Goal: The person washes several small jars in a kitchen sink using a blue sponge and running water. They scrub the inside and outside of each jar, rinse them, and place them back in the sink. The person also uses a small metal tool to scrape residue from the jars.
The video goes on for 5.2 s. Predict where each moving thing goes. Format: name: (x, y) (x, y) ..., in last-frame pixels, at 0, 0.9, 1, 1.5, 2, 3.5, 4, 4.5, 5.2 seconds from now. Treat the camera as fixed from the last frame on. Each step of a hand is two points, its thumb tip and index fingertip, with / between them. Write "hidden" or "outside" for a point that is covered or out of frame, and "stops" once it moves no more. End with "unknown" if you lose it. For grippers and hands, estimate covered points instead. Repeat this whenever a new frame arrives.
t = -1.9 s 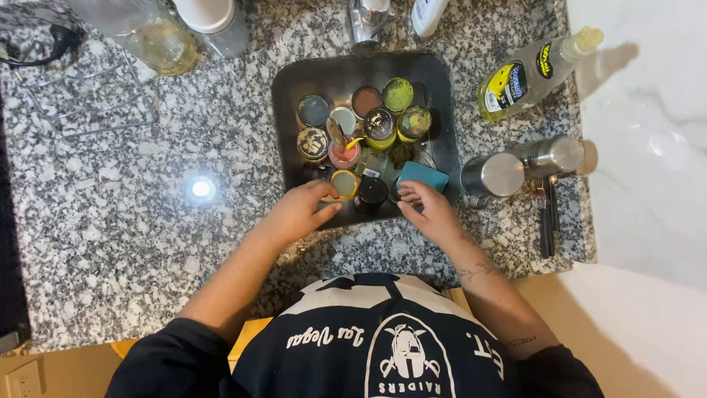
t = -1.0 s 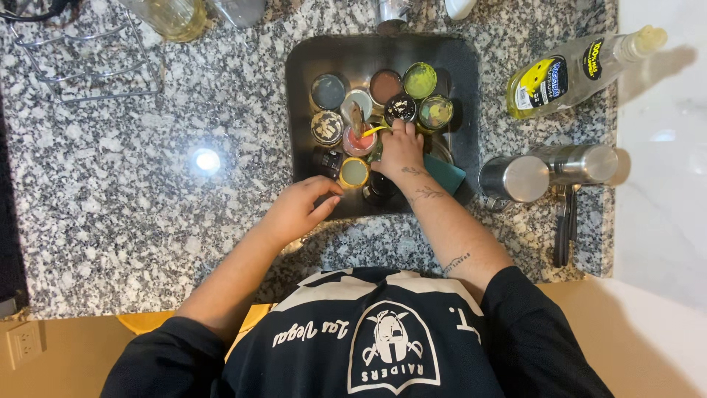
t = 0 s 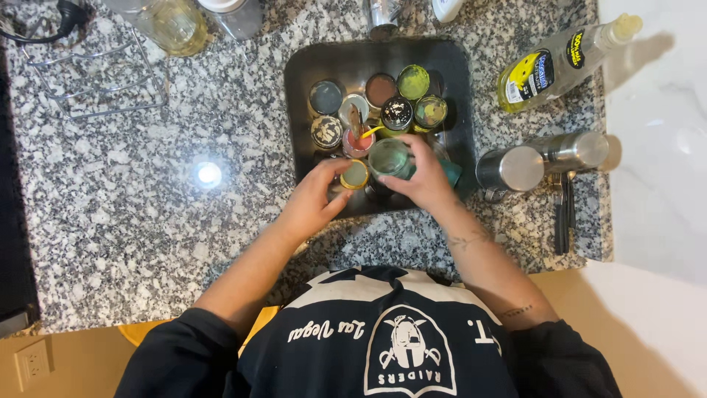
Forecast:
small clear jar with black and teal label: (391, 159) (357, 185) (352, 177) (339, 157) (345, 104) (354, 117) (364, 120) (353, 123) (372, 117)
chrome faucet: (382, 14) (382, 14) (382, 14) (382, 14) outside outside stops
left hand: (351, 193)/(352, 162) (366, 216)/(361, 156) (362, 207)/(352, 151) (350, 177)/(331, 129) (358, 129)/(332, 79) (365, 141)/(348, 91) (366, 140)/(359, 95) (364, 147)/(348, 99) (363, 139)/(366, 91)
right hand: (379, 181)/(397, 137) (368, 160)/(368, 161) (374, 160)/(370, 146) (389, 114)/(385, 116) (409, 16)/outside (366, 105)/(371, 109) (375, 110)/(380, 113) (371, 101)/(375, 110) (391, 116)/(382, 109)

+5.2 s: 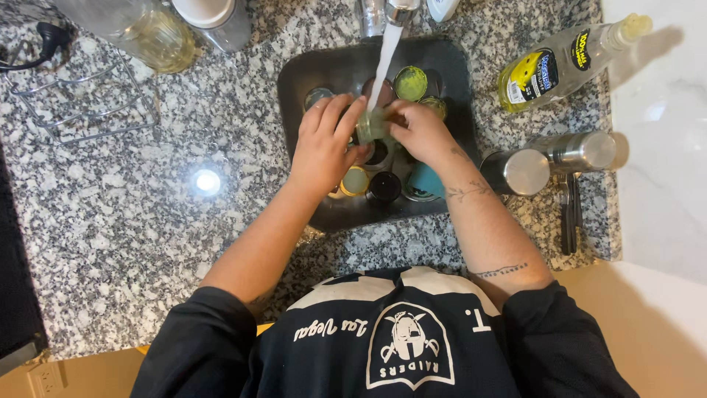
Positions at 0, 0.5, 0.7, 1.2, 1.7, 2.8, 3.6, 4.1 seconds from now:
small clear jar with black and teal label: (370, 126) (350, 123) (346, 123) (332, 137) (337, 143) (351, 144) (347, 155) (345, 155)
blue sponge: (426, 181) (426, 181) (417, 178) (408, 159) (411, 177) (408, 190) stops
dark metal scouring pad: (412, 149) (412, 149) (412, 149) (412, 149) (412, 149) (360, 133) (365, 141) (363, 142)
left hand: (362, 147)/(363, 100) (359, 146)/(340, 94) (362, 145)/(336, 93) (351, 158)/(320, 114) (351, 165)/(325, 121) (361, 166)/(346, 118) (358, 178)/(344, 138) (336, 152)/(334, 141)
right hand: (389, 121)/(380, 114) (421, 154)/(423, 158) (416, 166)/(424, 162) (415, 174)/(408, 147) (414, 165)/(419, 157) (352, 141)/(366, 107) (357, 136)/(364, 109) (359, 159)/(360, 126)

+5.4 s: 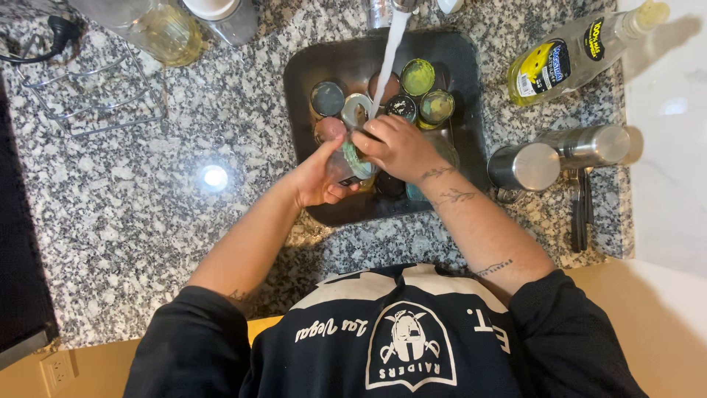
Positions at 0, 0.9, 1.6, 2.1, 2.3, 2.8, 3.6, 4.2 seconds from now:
small clear jar with black and teal label: (352, 160) (353, 132) (348, 136) (355, 144) (354, 132) (353, 116) (353, 121) (351, 107)
dark metal scouring pad: (366, 144) (374, 125) (369, 135) (375, 139) (380, 126) (414, 106) (423, 31) (420, 33)
chrome faucet: (393, 7) (393, 7) (393, 7) (393, 7) (393, 7) (393, 7) (401, 4) outside
left hand: (340, 128)/(363, 174) (360, 147)/(333, 120) (348, 140)/(329, 126) (326, 121)/(351, 140) (358, 133)/(336, 119) (364, 123)/(339, 99) (351, 117)/(340, 107) (344, 105)/(336, 91)
right hand: (362, 153)/(346, 136) (375, 125)/(390, 116) (360, 134)/(369, 133) (358, 151)/(371, 134) (376, 123)/(378, 122) (408, 92)/(423, 93) (413, 19)/(411, 10) (409, 29)/(422, 11)

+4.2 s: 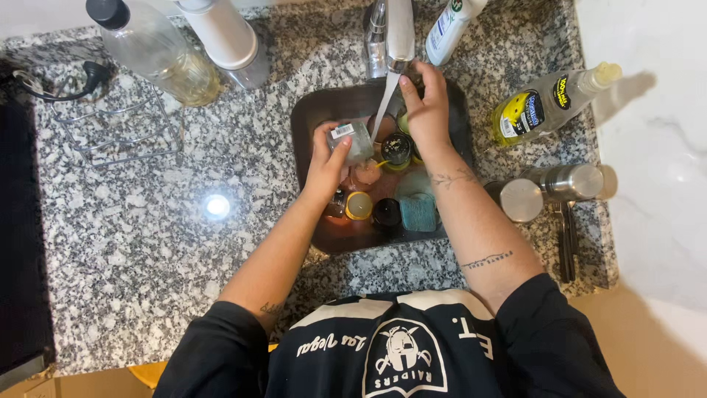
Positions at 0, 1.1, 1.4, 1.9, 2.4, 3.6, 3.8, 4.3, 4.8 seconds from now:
small clear jar with black and teal label: (351, 143) (364, 154) (359, 157) (362, 154) (359, 154) (357, 140) (365, 134) (355, 152) (361, 175)
dark metal scouring pad: (413, 81) (387, 138) (379, 153) (388, 145) (393, 154) (401, 140) (415, 145) (399, 158) (380, 162)
left hand: (345, 141)/(338, 128) (374, 169)/(355, 140) (337, 138)/(348, 143) (365, 152)/(351, 140) (348, 151)/(340, 146) (346, 136)/(340, 134) (364, 131)/(353, 123) (361, 178)/(342, 133) (365, 202)/(360, 156)
right hand: (403, 77)/(414, 62) (367, 133)/(369, 131) (366, 158)/(372, 148) (380, 140)/(381, 139) (395, 164)/(399, 140) (402, 135)/(399, 123) (411, 141)/(412, 131) (407, 154)/(404, 146) (373, 180)/(370, 142)

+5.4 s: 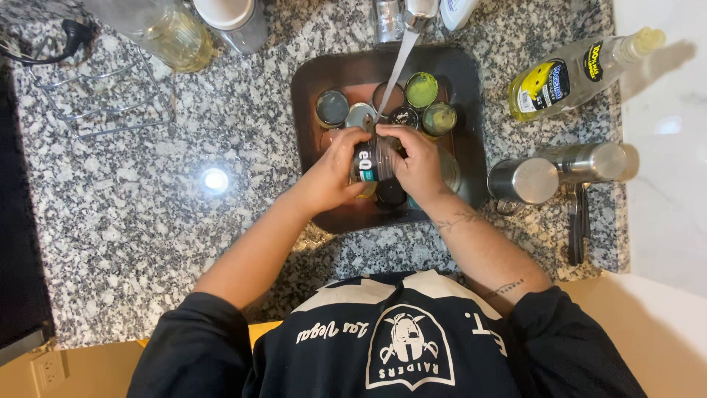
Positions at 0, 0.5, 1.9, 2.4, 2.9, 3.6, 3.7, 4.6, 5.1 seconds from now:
small clear jar with black and teal label: (371, 159) (373, 154) (365, 155) (359, 160) (361, 161) (359, 145) (350, 138) (381, 113) (381, 101)
dark metal scouring pad: (390, 143) (394, 137) (388, 140) (382, 144) (384, 146) (393, 125) (393, 127) (427, 132) (415, 165)
left hand: (368, 184)/(371, 135) (364, 176)/(372, 134) (366, 170)/(359, 129) (350, 142)/(351, 142) (356, 148)/(358, 137) (365, 168)/(357, 124) (363, 161)/(342, 117) (395, 141)/(375, 84) (374, 108)/(376, 122)
right hand: (392, 138)/(383, 121) (379, 135)/(378, 126) (367, 140)/(368, 132) (362, 149)/(361, 140) (369, 147)/(365, 139) (373, 130)/(376, 114) (382, 130)/(386, 115) (424, 125)/(427, 110) (402, 174)/(407, 158)

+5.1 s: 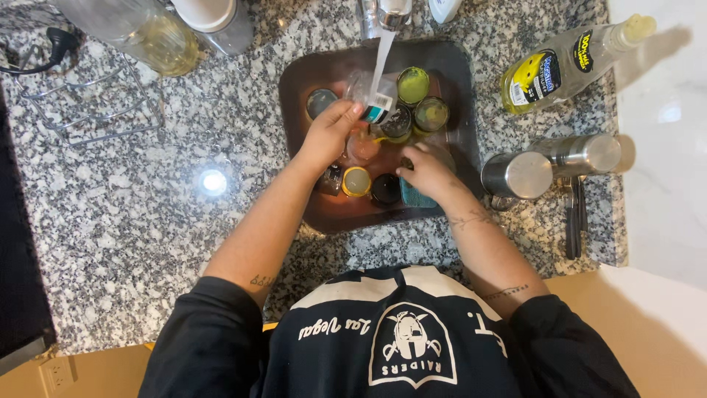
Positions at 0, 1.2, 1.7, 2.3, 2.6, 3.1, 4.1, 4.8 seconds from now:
small clear jar with black and teal label: (371, 98) (364, 120) (380, 111) (372, 123) (348, 129) (352, 158) (363, 153) (359, 151)
blue sponge: (415, 192) (415, 192) (415, 192) (415, 192) (417, 187) (410, 142) (382, 153) (373, 152)
left hand: (364, 106)/(367, 120) (381, 139)/(352, 96) (389, 140)/(369, 85) (377, 130)/(350, 88) (347, 118)/(337, 104) (340, 138)/(342, 140) (342, 130)/(368, 144) (339, 130)/(354, 144)
right hand: (397, 171)/(402, 155) (387, 100)/(368, 111) (397, 110)/(397, 86) (400, 133)/(400, 114) (416, 176)/(421, 167) (417, 150)/(413, 126) (365, 160)/(378, 165) (356, 158)/(370, 173)

